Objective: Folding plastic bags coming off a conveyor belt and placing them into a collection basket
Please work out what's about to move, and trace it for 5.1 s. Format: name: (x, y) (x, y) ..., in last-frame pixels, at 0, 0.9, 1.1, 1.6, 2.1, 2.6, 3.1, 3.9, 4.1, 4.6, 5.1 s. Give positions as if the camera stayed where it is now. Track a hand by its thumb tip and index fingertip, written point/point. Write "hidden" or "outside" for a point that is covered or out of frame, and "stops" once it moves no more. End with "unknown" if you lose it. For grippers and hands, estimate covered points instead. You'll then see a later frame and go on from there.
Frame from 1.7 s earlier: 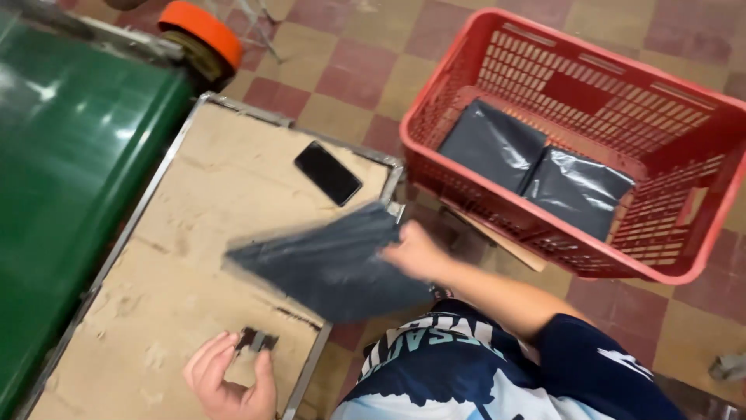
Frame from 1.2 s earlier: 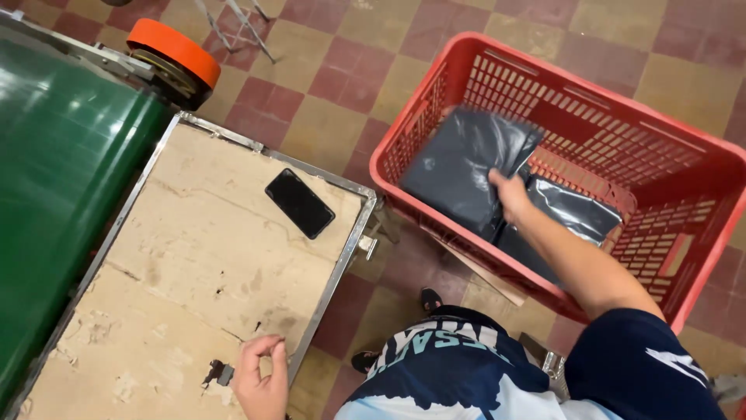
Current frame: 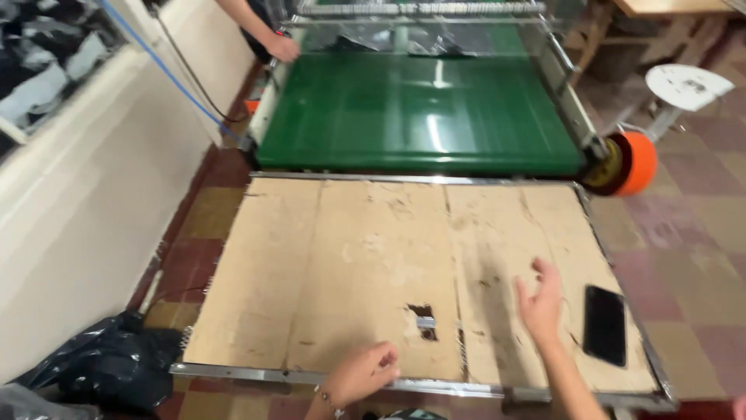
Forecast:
black plastic bag: hidden (309, 22) (309, 22) (309, 22) (309, 22) (309, 22) (309, 22) (318, 121) (279, 155) (263, 238) (259, 247)
left hand: (396, 373)/(390, 367) (345, 271)/(343, 276) (342, 274)/(339, 279) (342, 270)/(337, 275) (341, 269)/(336, 275) (342, 263)/(338, 270) (343, 199)/(346, 207) (297, 233)/(296, 239) (273, 296)/(278, 298) (312, 310)/(308, 302) (291, 344)/(281, 340)
right hand: (527, 279)/(542, 262) (456, 293)/(475, 271) (453, 292)/(471, 273) (451, 292)/(470, 272) (448, 292)/(467, 272) (453, 287)/(468, 272) (469, 209)/(467, 208) (427, 279)/(421, 284) (393, 253)/(392, 255) (372, 280)/(380, 276) (364, 299)/(380, 273)

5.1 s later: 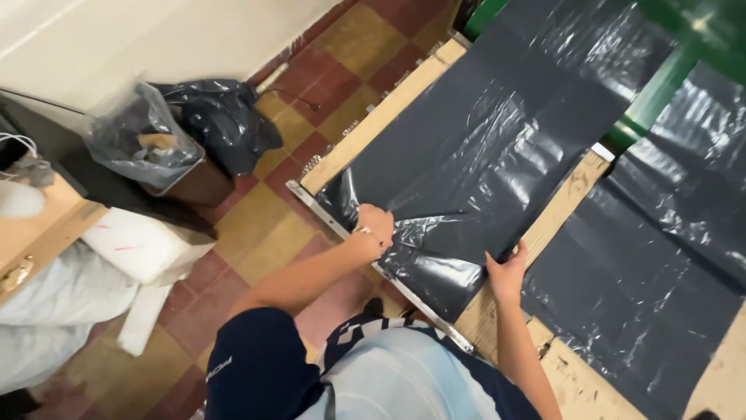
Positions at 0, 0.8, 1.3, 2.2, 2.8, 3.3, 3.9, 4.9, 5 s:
black plastic bag: (484, 157) (590, 185) (604, 205) (534, 185) (530, 209) (483, 234) (478, 252) (433, 220) (433, 220)
black plastic bag: (653, 245) (653, 245) (653, 245) (653, 245) (653, 245) (653, 245) (653, 245) (645, 262) (651, 260)
left hand: (394, 237)/(386, 226) (326, 241)/(345, 223) (452, 93)/(452, 90) (480, 179)/(483, 160) (434, 132)/(458, 158) (412, 173)/(406, 151) (404, 281)/(399, 273) (529, 300)/(558, 274) (538, 320)/(571, 291)
right hand: (484, 251)/(516, 239) (541, 326)/(537, 302) (639, 297)/(635, 286) (568, 170)/(590, 178) (583, 204)/(596, 193) (536, 297)/(530, 288) (405, 297)/(419, 268) (645, 377)/(684, 411) (643, 375)/(676, 404)

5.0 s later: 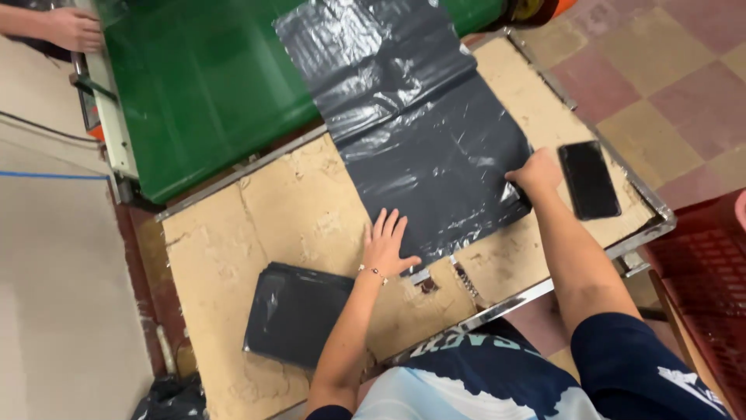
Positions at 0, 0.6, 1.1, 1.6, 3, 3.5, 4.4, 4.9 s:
black plastic bag: (410, 128) (402, 107) (461, 233) (437, 169) (452, 204) (451, 201) (499, 208) (513, 225)
left hand: (418, 263)/(403, 221) (399, 241)/(399, 219) (436, 410)/(447, 376) (320, 139)/(325, 145) (368, 238)/(370, 221) (418, 275)/(405, 260) (449, 202)/(435, 207) (459, 242)/(451, 237)
right hand: (503, 178)/(536, 163) (498, 123)/(512, 111) (693, 262)/(678, 229) (490, 78)/(505, 71) (519, 181)/(513, 180) (526, 236)/(505, 208) (533, 235)/(522, 238) (513, 241)/(518, 230)

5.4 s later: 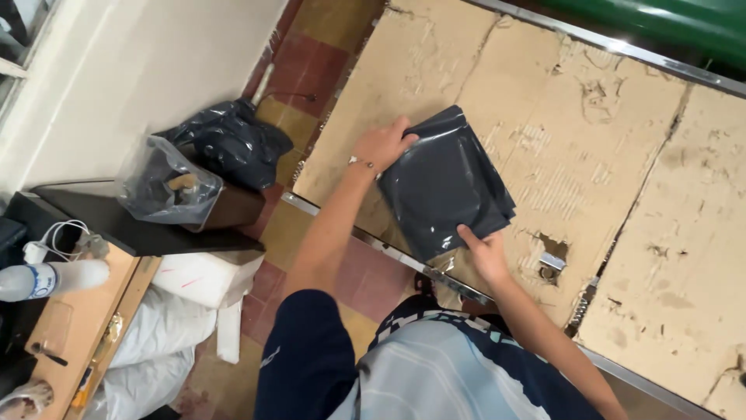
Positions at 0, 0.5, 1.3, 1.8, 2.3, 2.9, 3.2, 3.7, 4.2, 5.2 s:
black plastic bag: (443, 183) (441, 183) (503, 242) outside outside outside outside hidden hidden hidden
left hand: (420, 137)/(407, 130) (429, 161)/(414, 127) (492, 203)/(504, 189) outside (716, 418)/(725, 407) (632, 360)/(637, 344) (560, 304)/(561, 292) (445, 224)/(446, 218) (458, 166)/(456, 169) (498, 110)/(497, 113)
right hand: (463, 226)/(471, 210) (429, 244)/(444, 216) (537, 275)/(576, 235) outside outside outside outside (610, 253)/(633, 246) (612, 255)/(631, 247) (667, 193)/(658, 194)

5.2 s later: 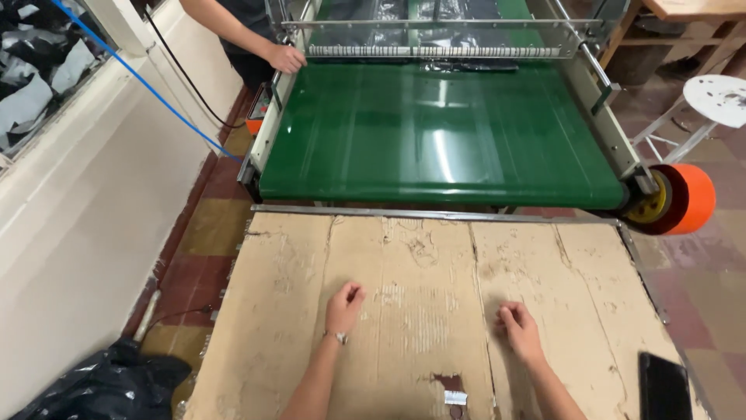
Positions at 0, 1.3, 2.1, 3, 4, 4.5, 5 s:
black plastic bag: (364, 23) (346, 209) (332, 305) (342, 294) (334, 324) (331, 334) (331, 348)
left hand: (362, 291)/(363, 292) (312, 291)/(321, 300) (268, 300)/(260, 286) (297, 332)/(285, 327) (262, 279)/(300, 276) (270, 321)/(253, 304) (280, 401)/(277, 403)
right hand: (504, 310)/(501, 311) (439, 386)/(442, 376) (403, 326)/(408, 322) (407, 269)/(420, 263) (402, 288)/(398, 281) (417, 371)/(404, 367) outside/(307, 393)

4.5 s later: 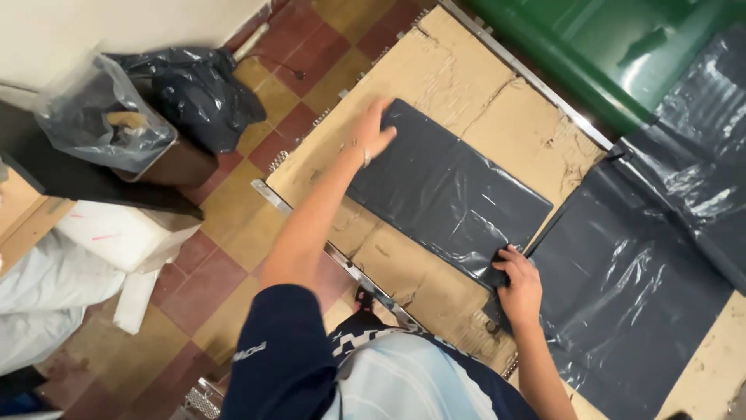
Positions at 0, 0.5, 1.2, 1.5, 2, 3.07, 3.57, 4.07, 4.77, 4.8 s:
black plastic bag: (449, 192) (448, 204) (447, 238) (409, 225) (400, 215) stops
black plastic bag: (647, 257) (647, 257) (647, 257) (647, 257) (615, 257) (633, 339) (614, 348) (567, 253) (563, 265) (562, 265)
left hand: (398, 138)/(391, 109) (372, 212)/(368, 211) (403, 213)/(405, 218) (385, 194)/(376, 181) (527, 325)/(552, 311) (528, 418)/(541, 404) (614, 234)/(634, 243) (558, 205)/(536, 204) (558, 221)/(557, 206) (566, 223)/(567, 208)
right hand: (501, 278)/(495, 268) (394, 260)/(405, 225) (448, 284)/(439, 285) (526, 322)/(526, 314) (633, 373)/(672, 404) outside outside (691, 265)/(713, 273) (701, 255)/(711, 261) (703, 256)/(715, 260)

